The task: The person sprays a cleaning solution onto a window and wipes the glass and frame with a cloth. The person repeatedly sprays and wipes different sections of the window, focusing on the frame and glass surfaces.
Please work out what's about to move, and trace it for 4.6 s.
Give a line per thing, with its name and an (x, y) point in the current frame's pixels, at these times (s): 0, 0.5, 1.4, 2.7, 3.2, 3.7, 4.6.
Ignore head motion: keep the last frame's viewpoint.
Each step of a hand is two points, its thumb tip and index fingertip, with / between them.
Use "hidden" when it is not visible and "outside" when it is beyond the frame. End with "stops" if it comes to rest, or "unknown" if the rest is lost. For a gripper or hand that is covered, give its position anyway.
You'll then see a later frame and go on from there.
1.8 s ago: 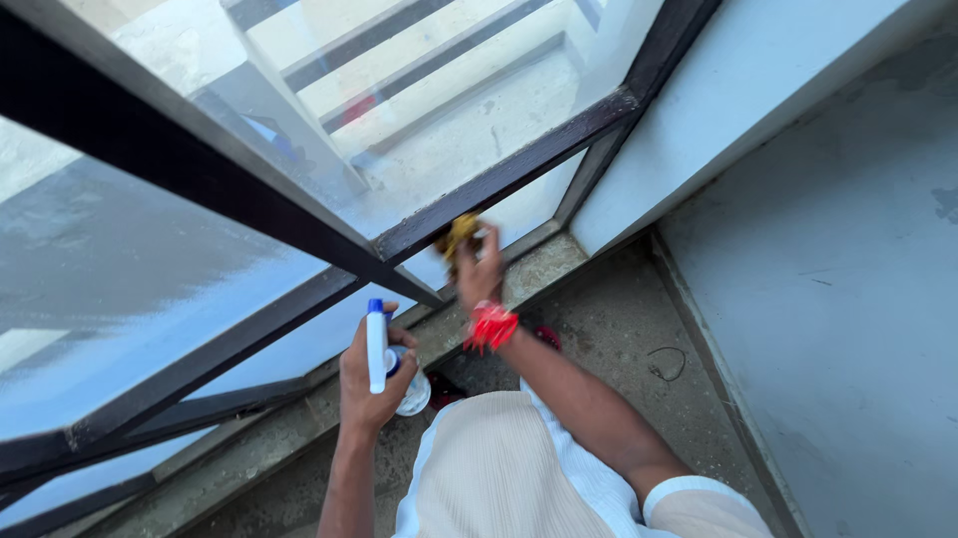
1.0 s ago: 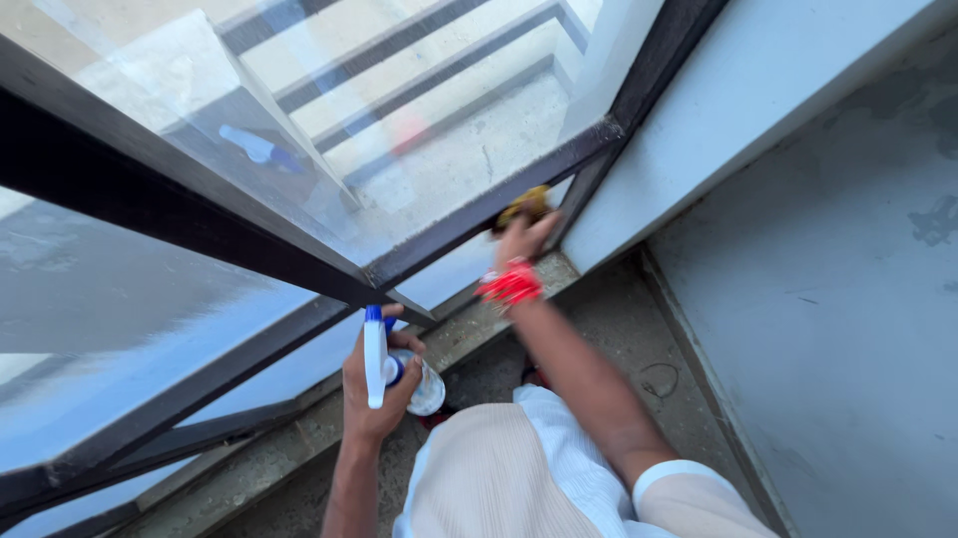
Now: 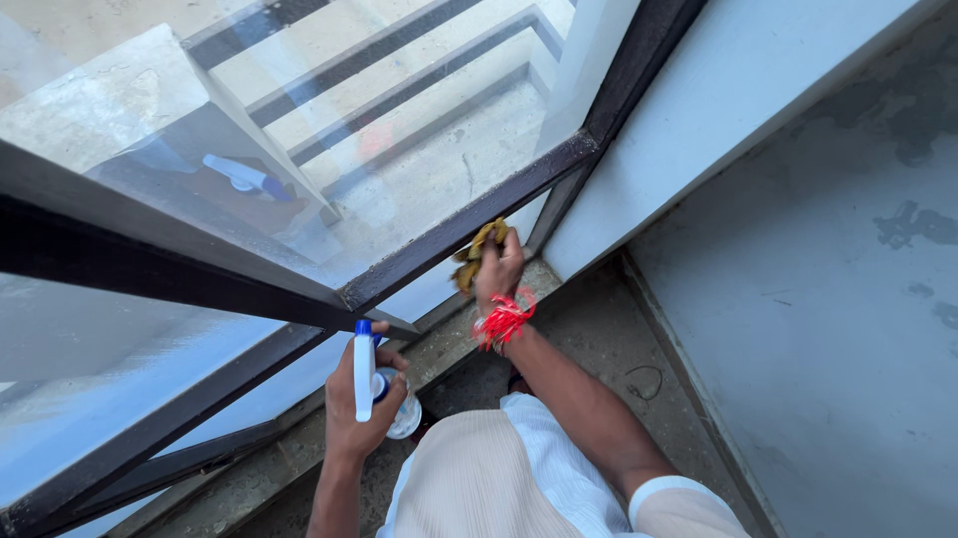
spray bottle with blue nozzle: (379, 386) (362, 384) (388, 363) (287, 437) (321, 422) (395, 379) (364, 406)
yellow cleaning cloth: (477, 253) (499, 219) (523, 214) (382, 282) (516, 186) (598, 134) (423, 277)
left hand: (399, 379)/(384, 326) (382, 378)/(365, 324) (405, 357)/(384, 313) (304, 437)/(291, 383) (343, 417)/(322, 365) (418, 375)/(401, 321) (388, 400)/(360, 355)
right hand: (509, 218)/(496, 229) (504, 212)/(503, 208) (536, 198)/(543, 187) (383, 283)/(391, 270) (520, 182)/(532, 184) (596, 128)/(607, 138) (424, 270)/(426, 255)

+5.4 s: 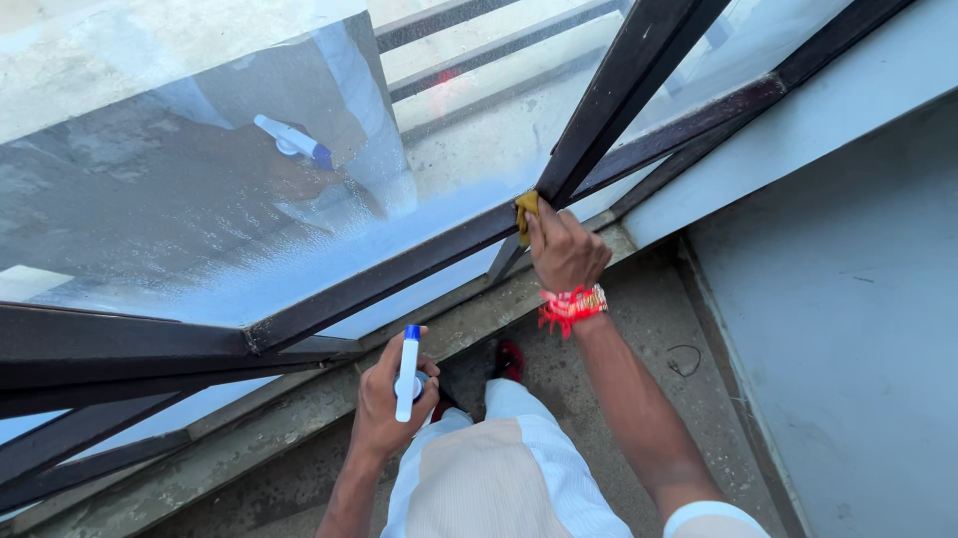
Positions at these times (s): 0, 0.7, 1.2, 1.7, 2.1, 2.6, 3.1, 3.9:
spray bottle with blue nozzle: (410, 381) (455, 365) (493, 365) (480, 383) (388, 403) (327, 407) (329, 403) (307, 418)
yellow cleaning cloth: (527, 214) (514, 231) (513, 237) (472, 264) (492, 243) (493, 256) (484, 263) (460, 273)
left hand: (432, 384)/(422, 329) (473, 366)/(462, 312) (513, 369)/(496, 314) (502, 386)/(486, 328) (414, 402)/(403, 344) (354, 405)/(347, 349) (353, 399)/(344, 342) (337, 412)/(324, 354)
right hand: (529, 216)/(539, 199) (514, 236)/(522, 222) (517, 240)/(527, 230) (490, 267)/(492, 259) (500, 233)/(500, 227) (508, 243)/(498, 250) (505, 249)/(495, 249) (485, 256)/(467, 262)

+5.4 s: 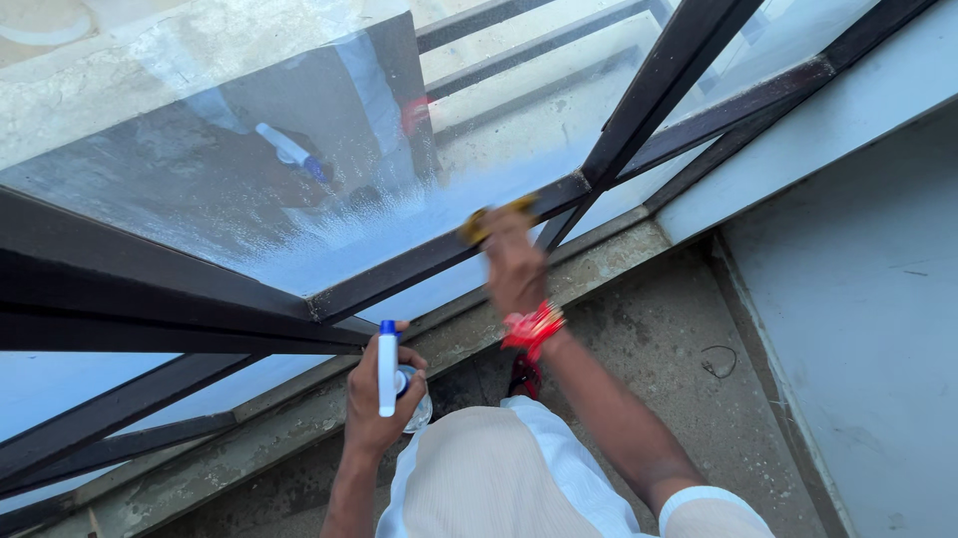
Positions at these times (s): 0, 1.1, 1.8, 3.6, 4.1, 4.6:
spray bottle with blue nozzle: (397, 380) (412, 369) (401, 369) (463, 313) (463, 322) (461, 324)
yellow cleaning cloth: (494, 220) (530, 209) (536, 198) hidden hidden hidden
left hand: (419, 376)/(404, 326) (435, 363)/(412, 315) (423, 361)/(401, 314) (488, 319)/(474, 279) (482, 327)/(475, 275) (482, 327)/(471, 274)
right hand: (488, 236)/(487, 207) (529, 225)/(529, 195) (547, 198)/(543, 170) unknown

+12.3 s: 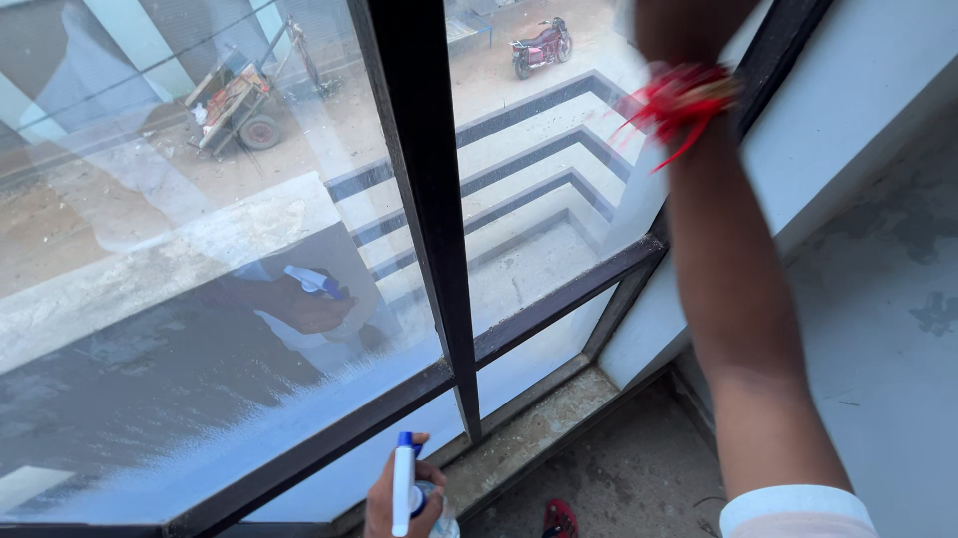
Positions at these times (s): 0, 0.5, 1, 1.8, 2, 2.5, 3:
spray bottle with blue nozzle: (412, 495) (421, 478) (418, 477) (427, 464) (432, 459) (444, 456) (455, 453)
yellow cleaning cloth: hidden hidden hidden hidden (697, 2) (666, 56) (641, 86)
left hand: (436, 491)/(422, 431) (441, 482)/(433, 423) (438, 481)/(431, 423) (448, 472)/(442, 416) (454, 467)/(448, 411) (462, 463)/(461, 406) (475, 458)/(474, 399)

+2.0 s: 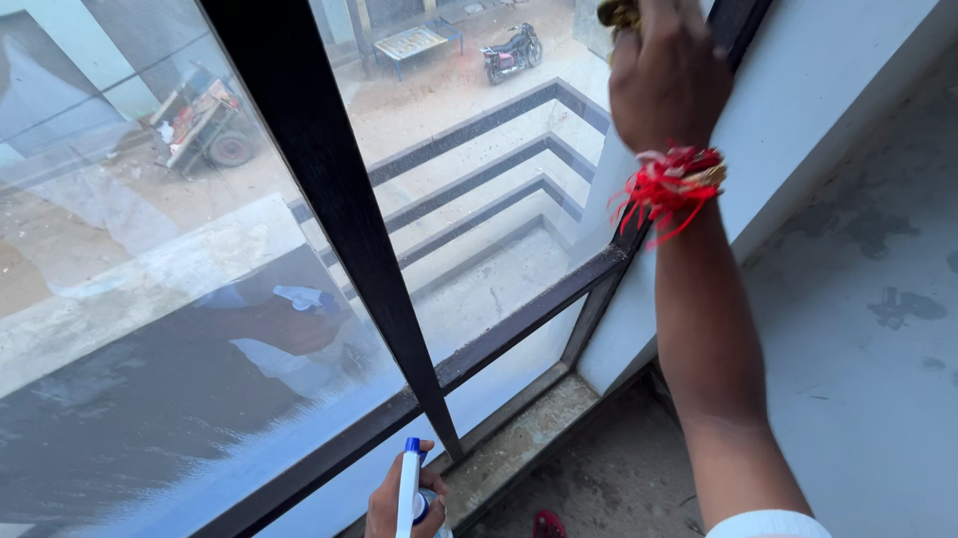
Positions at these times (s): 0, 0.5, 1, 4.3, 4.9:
spray bottle with blue nozzle: (413, 498) (425, 493) (436, 489) (392, 517) (413, 504)
yellow cleaning cloth: (620, 12) (596, 68) (575, 100) hidden (439, 219)
left hand: (437, 503)/(427, 443) (444, 498)/(438, 438) (457, 492)/(451, 430) (418, 508)/(396, 455) (435, 504)/(418, 444)
right hand: (645, 25)/(654, 11) (597, 119)/(607, 46) (586, 126)/(599, 65) outside (405, 256)/(433, 235)

